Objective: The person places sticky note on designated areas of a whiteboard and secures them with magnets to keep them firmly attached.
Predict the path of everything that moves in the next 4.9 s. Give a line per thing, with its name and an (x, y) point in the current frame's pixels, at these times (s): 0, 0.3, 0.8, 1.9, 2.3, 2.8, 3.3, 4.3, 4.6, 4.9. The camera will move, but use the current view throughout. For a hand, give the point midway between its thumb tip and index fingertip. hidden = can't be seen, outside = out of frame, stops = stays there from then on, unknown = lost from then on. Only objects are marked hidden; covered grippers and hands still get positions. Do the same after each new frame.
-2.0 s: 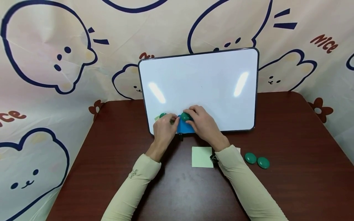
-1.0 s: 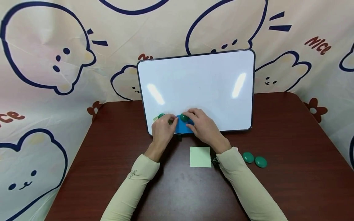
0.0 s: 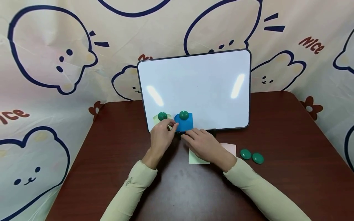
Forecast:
light green sticky note: (198, 157) (198, 157) (198, 157) (198, 157) (198, 157) (200, 155) (200, 151) (200, 148) stops
round green magnet: (246, 154) (246, 154) (246, 154) (246, 154) (245, 154) (245, 147) stops
left hand: (173, 124) (177, 129) (183, 140) (188, 147) (188, 147) (188, 147) (190, 141) (190, 138) stops
right hand: (181, 141) (186, 146) (202, 144) (236, 153) (241, 157) (240, 149) (241, 147) unknown

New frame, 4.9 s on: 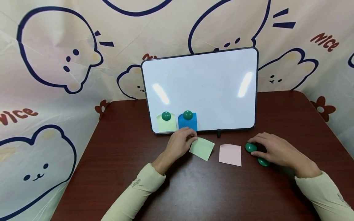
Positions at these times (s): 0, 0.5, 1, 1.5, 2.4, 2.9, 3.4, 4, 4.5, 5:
light green sticky note: (202, 149) (205, 140) (207, 133) (208, 127) (208, 121) stops
round green magnet: (251, 147) (251, 147) (251, 147) (251, 148) (251, 148) (252, 148) (251, 147) (252, 145) (252, 143) (249, 140)
left hand: (193, 138) (195, 133) (197, 127) (198, 122) (197, 117) (198, 114) stops

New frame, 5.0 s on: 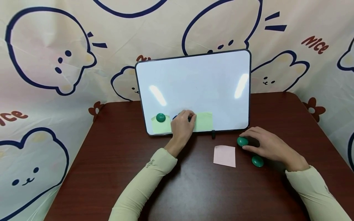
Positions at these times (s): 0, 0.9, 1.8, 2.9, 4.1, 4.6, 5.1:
round green magnet: (242, 141) (241, 135) (235, 134) (228, 125) (218, 121) (226, 123) (221, 125)
right hand: (238, 143) (238, 137) (231, 137) (225, 128) (216, 122) (222, 126) (219, 127)

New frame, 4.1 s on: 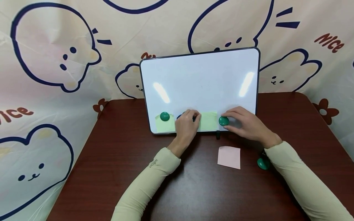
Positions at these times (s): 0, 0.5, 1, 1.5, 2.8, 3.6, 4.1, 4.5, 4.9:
round green magnet: (224, 121) (232, 124) (227, 125) (220, 122) (210, 116) stops
left hand: (196, 115) (197, 115) (196, 115) (196, 115) (196, 115) (196, 115) (196, 115) (199, 123) (205, 138)
right hand: (221, 123) (228, 126) (224, 128) (217, 124) (206, 118) (204, 116) (212, 120) (226, 129) (235, 143)

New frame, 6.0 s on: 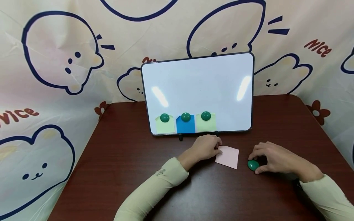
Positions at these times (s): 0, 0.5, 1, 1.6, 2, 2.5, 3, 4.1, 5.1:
pink sticky note: (227, 157) (226, 158) (226, 150) (226, 146) (226, 142) (227, 133) (227, 126) (227, 120) (227, 120)
round green magnet: (253, 165) (251, 161) (248, 157) (249, 157) (249, 157) (249, 157) (249, 157) (250, 157) (250, 154)
left hand: (218, 149) (218, 147) (216, 143) (215, 138) (215, 135) (215, 128) (216, 121) (216, 114) (216, 114)
right hand: (247, 167) (245, 163) (243, 159) (243, 159) (244, 159) (244, 159) (244, 159) (245, 158) (245, 155)

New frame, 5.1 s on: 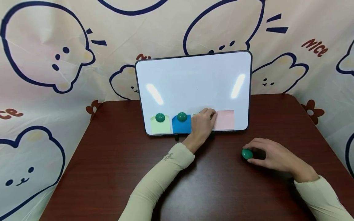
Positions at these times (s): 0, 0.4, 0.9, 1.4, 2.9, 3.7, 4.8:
round green magnet: (247, 154) (246, 152) (244, 150) (242, 148) (233, 140) (230, 130) (228, 120)

